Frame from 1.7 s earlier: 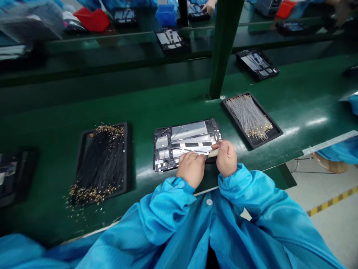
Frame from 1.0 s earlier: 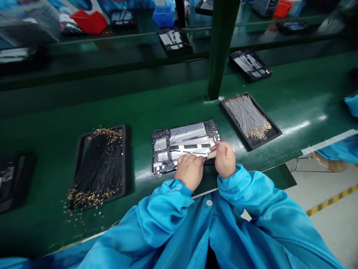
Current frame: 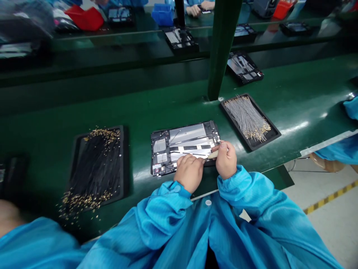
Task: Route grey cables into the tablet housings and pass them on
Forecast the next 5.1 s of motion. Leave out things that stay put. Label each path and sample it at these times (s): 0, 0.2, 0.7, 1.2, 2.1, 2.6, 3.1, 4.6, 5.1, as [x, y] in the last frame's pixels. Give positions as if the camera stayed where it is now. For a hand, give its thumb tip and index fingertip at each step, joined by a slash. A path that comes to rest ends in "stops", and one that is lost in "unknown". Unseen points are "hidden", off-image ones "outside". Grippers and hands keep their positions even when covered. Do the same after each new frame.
open black tablet housing: [185, 147] [185, 147] [185, 147] [185, 147] [195, 146] [160, 108] [74, 19] stops
beige pry stick: [213, 155] [213, 155] [212, 157] [205, 159] [235, 168] [236, 167] [237, 166] [233, 172] [233, 172]
left hand: [203, 162]/[203, 163] [203, 162]/[202, 163] [202, 162]/[203, 162] [200, 163]/[202, 163] [172, 158]/[172, 166] [143, 127]/[149, 132] [162, 128]/[164, 128] unknown
right hand: [221, 145]/[216, 144] [222, 145]/[217, 144] [219, 148]/[216, 146] [204, 151]/[201, 153] [230, 147]/[233, 142] unknown

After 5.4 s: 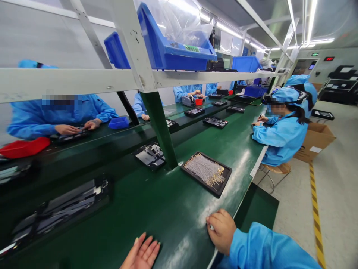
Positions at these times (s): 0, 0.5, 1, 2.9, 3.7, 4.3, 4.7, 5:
open black tablet housing: [152, 156] [152, 156] [152, 156] [134, 241] [158, 230] stops
beige pry stick: [211, 227] [212, 227] [212, 228] [216, 231] [209, 224] [183, 250] [183, 248] [160, 260]
right hand: [211, 223]/[205, 222] [211, 223]/[205, 222] [210, 224]/[205, 222] [212, 226]/[209, 228] [203, 226]/[204, 222] [172, 260]/[172, 247] [170, 254]/[172, 251] outside/[142, 268]

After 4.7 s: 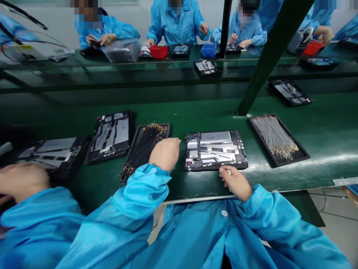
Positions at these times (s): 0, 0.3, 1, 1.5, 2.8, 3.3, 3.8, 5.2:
beige pry stick: [228, 173] [218, 166] [219, 172] [212, 160] [210, 160] [210, 160] [210, 160] hidden
thin black cable: [180, 140] [204, 160] [207, 164] [205, 164] [197, 167] [197, 167] [199, 167] [201, 167]
left hand: [178, 143]/[179, 144] [197, 163]/[200, 162] [204, 168]/[205, 168] [203, 168]/[204, 167] [181, 163]/[182, 165] [181, 160]/[183, 163] [203, 172]/[202, 176] [202, 171]/[201, 174]
right hand: [221, 168]/[219, 168] [209, 163]/[206, 160] [215, 153]/[213, 153] [215, 154]/[214, 148] [211, 147]/[210, 146] [211, 148]/[211, 145] [209, 147]/[208, 146] [197, 158]/[196, 156]

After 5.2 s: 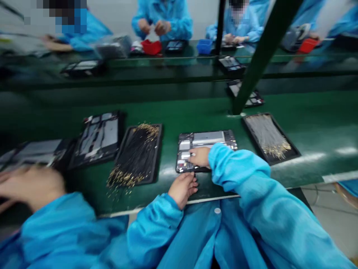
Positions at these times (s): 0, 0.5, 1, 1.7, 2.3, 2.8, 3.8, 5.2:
beige pry stick: hidden hidden hidden [239, 206] [236, 186] [235, 172] [228, 161] [230, 161]
thin grey cable: hidden hidden hidden [218, 191] [208, 178] [219, 160] [213, 156] [212, 156]
left hand: [195, 173]/[193, 176] [188, 173]/[192, 175] [193, 174]/[194, 176] [218, 198]/[221, 192] [221, 188]/[226, 182] [219, 166]/[219, 166] stops

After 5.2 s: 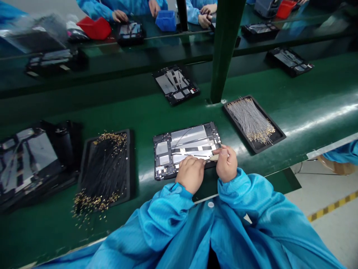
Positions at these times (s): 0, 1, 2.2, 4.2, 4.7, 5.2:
open black tablet housing: [176, 84] [176, 84] [176, 84] hidden [94, 73] hidden
beige pry stick: [214, 158] [212, 158] [206, 157] hidden hidden [193, 207]
right hand: [221, 152]/[220, 146] [219, 152]/[218, 147] [202, 156]/[199, 156] unknown

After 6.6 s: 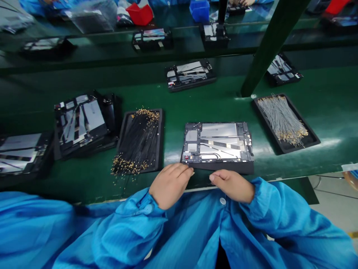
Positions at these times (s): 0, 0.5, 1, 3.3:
beige pry stick: hidden [225, 184] [213, 158] hidden
thin black cable: [197, 170] [207, 164] [205, 161] [198, 164]
left hand: [192, 176]/[196, 172] [203, 171]/[205, 169] [202, 164]/[203, 161] [202, 169]/[200, 173]
right hand: [210, 177]/[209, 184] [210, 165]/[210, 168] [219, 150]/[218, 142] unknown

